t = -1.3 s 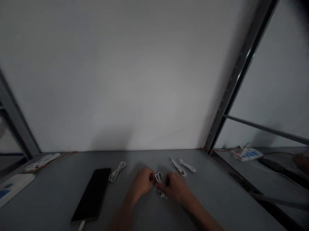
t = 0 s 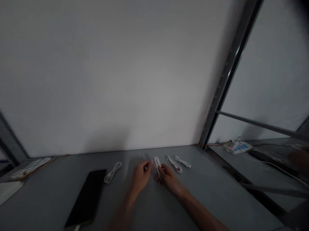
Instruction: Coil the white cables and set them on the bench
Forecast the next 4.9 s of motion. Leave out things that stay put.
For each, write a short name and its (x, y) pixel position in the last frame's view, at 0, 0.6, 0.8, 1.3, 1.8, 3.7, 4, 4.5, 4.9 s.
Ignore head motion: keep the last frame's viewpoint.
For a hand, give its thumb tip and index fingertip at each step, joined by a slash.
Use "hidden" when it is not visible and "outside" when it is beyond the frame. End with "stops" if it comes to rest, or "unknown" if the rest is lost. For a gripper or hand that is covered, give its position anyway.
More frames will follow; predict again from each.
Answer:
coiled white cable: (158, 169) (159, 167) (160, 166) (159, 166) (157, 167) (163, 173) (164, 172) (163, 173) (159, 173)
left hand: (152, 163)/(153, 168) (158, 170)/(156, 172) (158, 171)/(158, 174) (157, 167)/(157, 172) (156, 167)/(153, 170) (160, 175)/(161, 173) (162, 175)/(159, 177) (158, 175)/(159, 175) (154, 166)/(154, 167)

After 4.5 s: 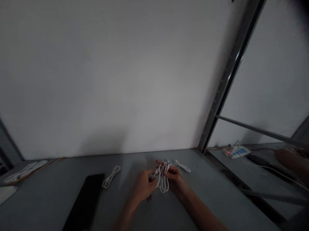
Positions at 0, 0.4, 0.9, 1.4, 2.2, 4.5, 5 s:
coiled white cable: (163, 177) (160, 177) (160, 175) (159, 175) (157, 175) (158, 171) (157, 171)
left hand: (158, 179)/(160, 179) (154, 170)/(154, 172) (158, 177)/(155, 180) (158, 175)/(156, 178) (154, 176)/(154, 182) (158, 169)/(154, 173) (157, 168)/(151, 168)
right hand: (165, 172)/(160, 166) (159, 174)/(160, 177) (159, 174)/(160, 179) (161, 174)/(161, 180) (160, 174)/(158, 177) (164, 168)/(166, 173) (159, 173)/(163, 177)

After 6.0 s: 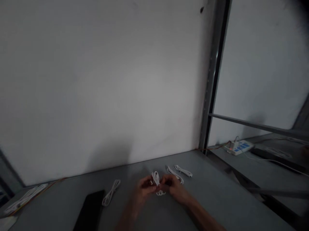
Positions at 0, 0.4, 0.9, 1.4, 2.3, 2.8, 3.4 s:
coiled white cable: (157, 183) (155, 184) (157, 185) (158, 184) (161, 197) (163, 197) (165, 195)
left hand: (157, 188)/(158, 183) (155, 182)/(154, 187) (159, 186)/(157, 187) (159, 187)/(156, 183) (162, 189)/(160, 187) (159, 184)/(163, 192) (165, 207)/(163, 188)
right hand: (158, 190)/(164, 190) (159, 184)/(164, 188) (159, 186)/(165, 188) (160, 184)/(166, 186) (159, 197)/(162, 195) (161, 183)/(163, 189) (162, 177)/(166, 187)

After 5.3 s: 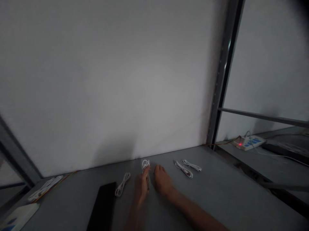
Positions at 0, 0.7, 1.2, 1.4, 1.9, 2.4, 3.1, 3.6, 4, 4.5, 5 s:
coiled white cable: (146, 170) (167, 176) (167, 173) (167, 171) (168, 172) (168, 170) (168, 172) (168, 171) (168, 171) (167, 169) (167, 173)
left hand: (147, 167)/(150, 183) (159, 174)/(162, 173) (162, 174)/(164, 175) (166, 174)/(166, 169) (165, 175)/(167, 167) (165, 176)/(168, 166) (165, 178)/(170, 169) (165, 179)/(170, 168) (166, 179)/(168, 165) stops
right hand: (159, 176)/(155, 173) (162, 178)/(163, 182) (163, 175)/(163, 182) (164, 174)/(166, 181) (166, 171)/(166, 178) unknown

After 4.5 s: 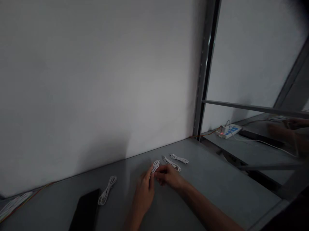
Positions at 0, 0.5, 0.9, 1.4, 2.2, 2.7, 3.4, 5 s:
coiled white cable: (154, 169) (154, 173) (154, 169) (155, 171) (155, 173) (153, 175) (157, 174) (152, 179)
left hand: (153, 176)/(154, 165) (153, 177)/(155, 167) (152, 179)/(156, 167) (152, 179)/(156, 167) (154, 175)/(155, 169) (154, 175)/(157, 173) (153, 175)/(156, 173) (154, 176)/(152, 175)
right hand: (152, 175)/(156, 180) (153, 176)/(155, 180) (155, 175)/(155, 180) (153, 177)/(155, 181) (159, 178)/(157, 184) (155, 178)/(154, 182) (156, 176)/(160, 178) (153, 175)/(154, 182)

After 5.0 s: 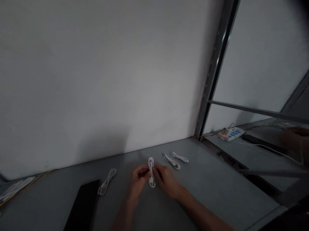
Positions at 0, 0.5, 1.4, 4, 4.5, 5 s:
coiled white cable: (152, 172) (154, 170) (157, 171) (169, 166) stops
coiled white cable: (107, 182) (107, 182) (107, 182) (139, 176) stops
left hand: (154, 170)/(152, 169) (152, 172)/(155, 171) (150, 173)/(156, 173) (139, 171)/(136, 166) stops
right hand: (153, 168)/(153, 175) (154, 169)/(159, 175) (155, 170)/(160, 178) unknown

